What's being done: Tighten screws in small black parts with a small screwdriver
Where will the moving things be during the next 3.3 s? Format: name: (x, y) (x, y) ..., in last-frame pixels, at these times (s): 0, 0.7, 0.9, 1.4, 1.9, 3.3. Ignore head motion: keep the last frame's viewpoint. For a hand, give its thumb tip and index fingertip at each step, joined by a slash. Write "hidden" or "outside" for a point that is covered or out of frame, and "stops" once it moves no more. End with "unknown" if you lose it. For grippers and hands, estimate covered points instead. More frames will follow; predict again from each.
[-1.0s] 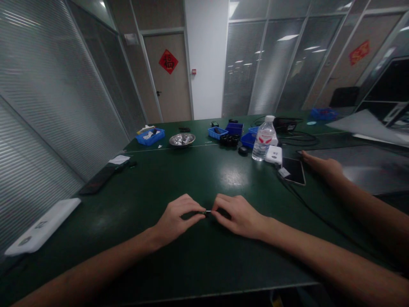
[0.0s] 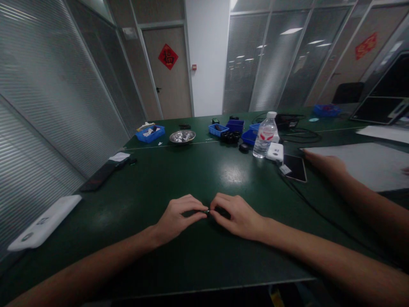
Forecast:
small black plastic part: (206, 214) (207, 212) (207, 213) (205, 214) (204, 216) (199, 225)
left hand: (204, 217)/(209, 211) (205, 215)/(209, 207) (206, 218)/(210, 205) (203, 220)/(209, 211) (197, 220)/(200, 214) (198, 232)/(207, 211)
right hand: (214, 215)/(212, 213) (212, 211)/(211, 210) (213, 208)/(212, 209) (218, 209)/(217, 207) stops

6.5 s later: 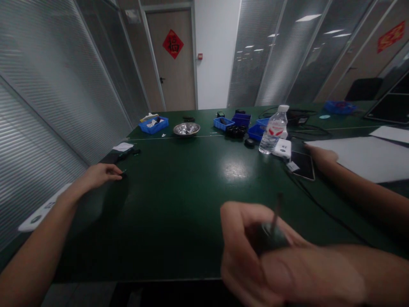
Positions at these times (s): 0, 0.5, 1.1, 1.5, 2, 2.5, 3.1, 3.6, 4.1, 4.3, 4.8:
small screwdriver: (271, 235) (253, 162) (247, 166) stops
left hand: (121, 177)/(120, 174) (126, 171)/(125, 168) (125, 172)/(127, 167) (123, 171)/(126, 169) stops

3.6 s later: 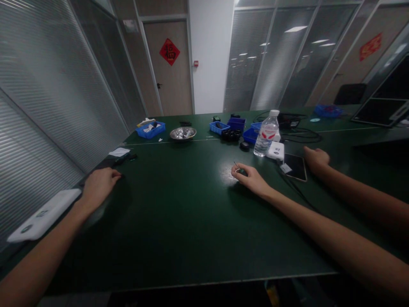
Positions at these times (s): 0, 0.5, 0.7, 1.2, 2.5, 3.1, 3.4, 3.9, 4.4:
small screwdriver: (240, 170) (240, 170) (240, 170) (240, 170) (222, 199) (222, 200) (221, 201) (220, 204) (218, 205)
left hand: (120, 178)/(121, 176) (120, 178)/(121, 176) (120, 178)/(122, 177) (121, 178)/(121, 176) (207, 204)/(210, 200) (206, 205)/(209, 201) (207, 207)/(209, 203) stops
right hand: (233, 173)/(234, 176) (233, 174)/(234, 176) (233, 173)/(234, 176) (233, 173)/(234, 176) (222, 204)/(219, 199) (223, 203)/(221, 201) (221, 204)/(219, 202) (220, 207)/(219, 205) (217, 207)/(217, 207)

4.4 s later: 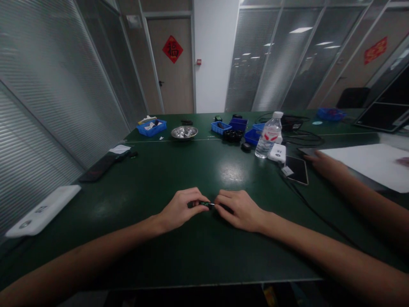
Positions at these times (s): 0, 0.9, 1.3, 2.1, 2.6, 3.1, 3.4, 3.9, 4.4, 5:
small screwdriver: (219, 206) (220, 208) (220, 208) (220, 205) (221, 207) (222, 206) (222, 206) (223, 202) (228, 198) (228, 198)
left hand: (207, 209)/(210, 206) (208, 212)/(212, 207) (208, 211)/(212, 206) (209, 209)/(212, 203) (211, 214)/(212, 207) (212, 213)/(217, 207) (213, 213)/(217, 204) (213, 217)/(218, 199) (206, 208)/(208, 208) (206, 200)/(211, 199)
right hand: (218, 208)/(218, 208) (217, 210)/(218, 211) (218, 209)/(218, 211) (217, 207)/(218, 209) (218, 212)/(215, 205) (217, 211)/(213, 205) (217, 209)/(213, 201) (221, 206)/(216, 199) (227, 202)/(227, 200) (227, 201)/(227, 200)

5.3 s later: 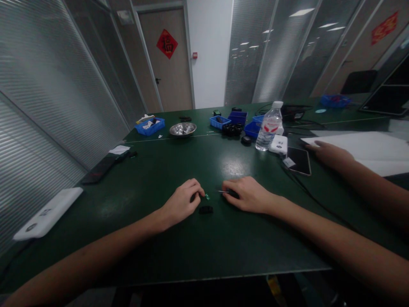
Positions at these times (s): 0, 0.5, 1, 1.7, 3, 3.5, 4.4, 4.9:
small black plastic part: (206, 210) (206, 210) (206, 210) (207, 209) (126, 172) (126, 172) hidden hidden
tiny green circuit board: (207, 197) (208, 196) (207, 195) (209, 207) hidden hidden hidden hidden
left hand: (200, 196)/(205, 198) (206, 199)/(212, 195) (205, 199)/(207, 197) (206, 211)/(209, 208) (124, 173)/(126, 173) (126, 171)/(126, 172) (128, 172)/(126, 175) (124, 174)/(126, 173)

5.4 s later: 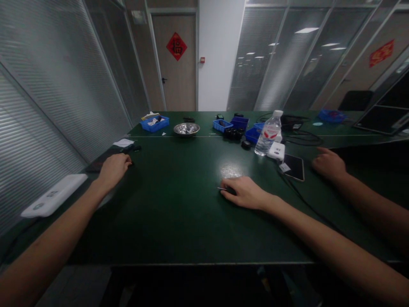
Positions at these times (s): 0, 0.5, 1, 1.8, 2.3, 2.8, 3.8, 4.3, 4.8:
small screwdriver: (227, 189) (228, 189) (228, 190) (228, 189) (229, 188) (221, 195) (219, 198) (219, 197) (219, 201)
small black plastic part: hidden hidden hidden hidden (133, 162) (203, 196) (205, 198) (207, 198) (209, 201)
left hand: (131, 164)/(131, 165) (132, 165)/(131, 164) (133, 165)/(131, 164) (133, 161)/(129, 162) (134, 165)/(135, 164) (206, 200)/(208, 191) (206, 202)/(211, 199) (206, 200)/(212, 198) (208, 205)/(213, 203)
right hand: (224, 194)/(225, 191) (224, 193)/(225, 191) (225, 194)/(226, 191) (225, 194)/(226, 191) (226, 192)/(225, 189) (220, 198)/(218, 196) (218, 200)/(217, 200) (217, 200)/(217, 200) (215, 203)/(215, 204)

